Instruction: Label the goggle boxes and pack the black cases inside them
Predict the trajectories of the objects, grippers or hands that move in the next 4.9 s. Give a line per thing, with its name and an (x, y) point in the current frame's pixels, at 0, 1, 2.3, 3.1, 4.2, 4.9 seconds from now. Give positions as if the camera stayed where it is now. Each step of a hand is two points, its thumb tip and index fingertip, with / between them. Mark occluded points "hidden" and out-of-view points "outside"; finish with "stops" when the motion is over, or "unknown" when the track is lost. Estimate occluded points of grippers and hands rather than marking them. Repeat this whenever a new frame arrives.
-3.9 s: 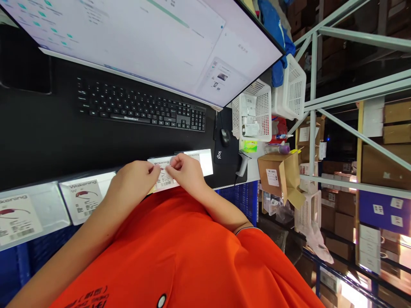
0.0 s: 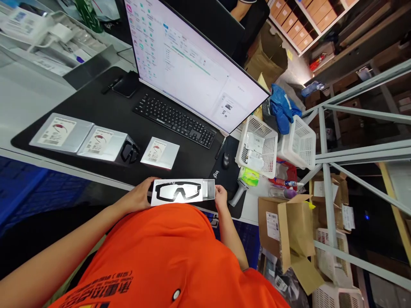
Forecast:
silver goggle box: (178, 192) (172, 189) (167, 177) stops
silver goggle box: (160, 154) (160, 154) (169, 170) (166, 191) (144, 194) (143, 190)
left hand: (159, 201)/(159, 179) (152, 191)/(155, 173) (155, 185)/(150, 147) unknown
right hand: (212, 185)/(212, 188) (217, 186)/(218, 188) (220, 168)/(211, 161) (210, 176)/(212, 177) (206, 179)/(206, 178) (200, 180)/(202, 169)

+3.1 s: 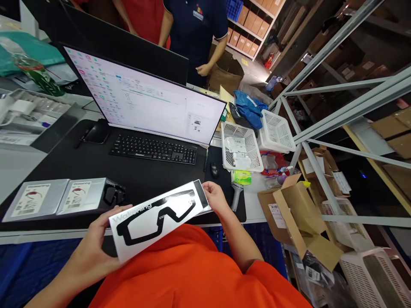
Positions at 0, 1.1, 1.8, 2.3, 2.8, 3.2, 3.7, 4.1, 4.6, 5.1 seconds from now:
silver goggle box: (157, 220) (138, 231) (136, 228) (133, 240) (131, 247) (142, 237) (138, 235) (133, 231) (159, 216) (157, 170)
right hand: (197, 190)/(200, 190) (197, 194)/(197, 193) (191, 197)/(190, 186) (187, 191)/(186, 192) (195, 198)/(198, 202) (208, 199)/(208, 197) (209, 195)/(209, 193) (206, 194)/(204, 187) (174, 231)/(161, 204) (176, 185)/(172, 159)

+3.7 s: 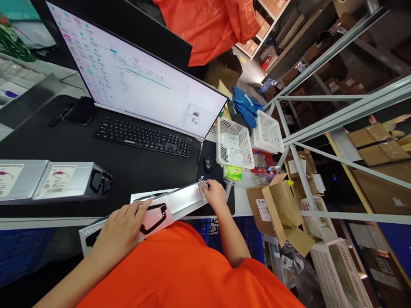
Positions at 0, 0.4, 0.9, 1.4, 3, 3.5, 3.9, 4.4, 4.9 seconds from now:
silver goggle box: (128, 224) (123, 220) (152, 205) (152, 158) stops
silver goggle box: (69, 181) (69, 181) (69, 181) (67, 180) (120, 209) (144, 212) (142, 208) (117, 195) (82, 204)
silver goggle box: (18, 181) (18, 181) (18, 181) (18, 181) hidden (7, 139) (21, 122) (27, 123) (27, 123)
left hand: (136, 226)/(148, 201) (133, 223)/(145, 197) (151, 210)/(161, 188) (86, 195)/(79, 159) unknown
right hand: (203, 188)/(203, 186) (200, 186)/(198, 180) (167, 220)/(155, 193) (169, 175)/(167, 149) (128, 215)/(157, 183) (151, 220)/(178, 188) (148, 216)/(176, 187) (125, 201)/(158, 173) (120, 200)/(134, 194)

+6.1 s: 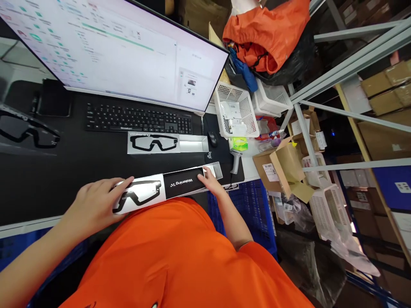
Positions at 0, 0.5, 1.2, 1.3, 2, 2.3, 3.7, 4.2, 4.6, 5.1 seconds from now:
silver goggle box: (132, 195) (68, 205) (52, 200) (36, 199) (19, 196) stops
silver inner box tray: (185, 182) (180, 179) (171, 174) (143, 176) (105, 187) (101, 186) (85, 191) stops
black zippered glasses case: (183, 182) (175, 180) (163, 176) (130, 179) (85, 189) (78, 189) (34, 187) (81, 208) (108, 180) (131, 176)
left hand: (125, 203)/(130, 179) (43, 222)/(32, 195) (6, 217)/(8, 191) outside (86, 203)/(73, 189) (87, 201)/(67, 188) (49, 207)/(31, 169) (94, 217)/(94, 178) (116, 190)/(107, 165) (136, 177)/(132, 163)

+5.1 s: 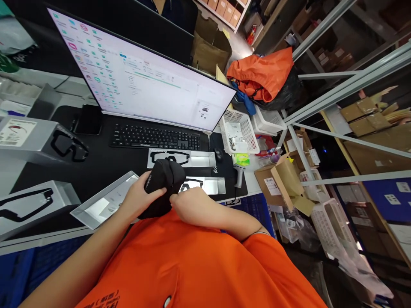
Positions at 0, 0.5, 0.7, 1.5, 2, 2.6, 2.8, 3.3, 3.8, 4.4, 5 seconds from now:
black zippered glasses case: (163, 186) (152, 175) (154, 169) (168, 181) (180, 179) (189, 170) (192, 167) stops
gray pouch with blue drawstring: hidden hidden (155, 168) (173, 175) (198, 167) (186, 166) (183, 169) (178, 169) (173, 170) (173, 177) (168, 187)
left hand: (164, 188)/(158, 175) (145, 167)/(152, 166) (149, 166)/(152, 158) (173, 196)/(174, 180) (184, 185)/(181, 184) (184, 186)/(180, 175) (186, 187)/(184, 179) (174, 179)/(174, 184) (176, 180)/(170, 171) (175, 187)/(173, 187) (163, 191)/(162, 194)
right hand: (179, 204)/(175, 207) (178, 211)/(176, 219) (181, 191)/(181, 195) (181, 187)/(177, 166) (196, 172)/(202, 162) (181, 166)/(189, 160) (179, 159)/(185, 162) (180, 185)/(183, 172) (179, 180)/(176, 177) (181, 188)/(177, 186) (175, 202)/(182, 199)

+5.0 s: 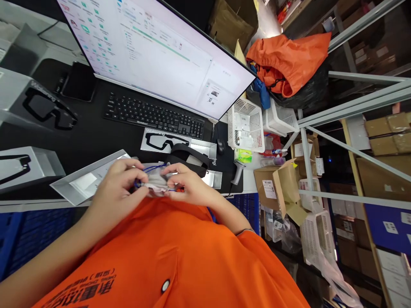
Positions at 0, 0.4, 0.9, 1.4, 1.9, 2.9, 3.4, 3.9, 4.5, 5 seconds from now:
black zippered glasses case: (189, 159) (189, 159) (189, 159) (189, 159) (189, 159) (189, 159) (189, 159) (182, 168) (172, 179) (181, 174)
gray pouch with blue drawstring: (156, 180) (158, 182) (160, 187) (160, 197) (161, 189) (183, 200) (229, 158) (169, 169) (174, 175) (182, 173)
left hand: (149, 184)/(148, 187) (150, 186)/(151, 187) (150, 193)/(150, 192) (151, 213)/(152, 212) (134, 211)/(136, 222) (172, 198)/(175, 201) (172, 166)/(178, 159) unknown
right hand: (162, 198)/(171, 196) (161, 193)/(168, 187) (169, 188)/(163, 188) (171, 213)/(160, 205) (202, 193)/(193, 190) (178, 192)/(164, 186) (222, 160)/(230, 151) (172, 176)/(172, 164) (178, 183)/(168, 173) (203, 183)/(198, 173)

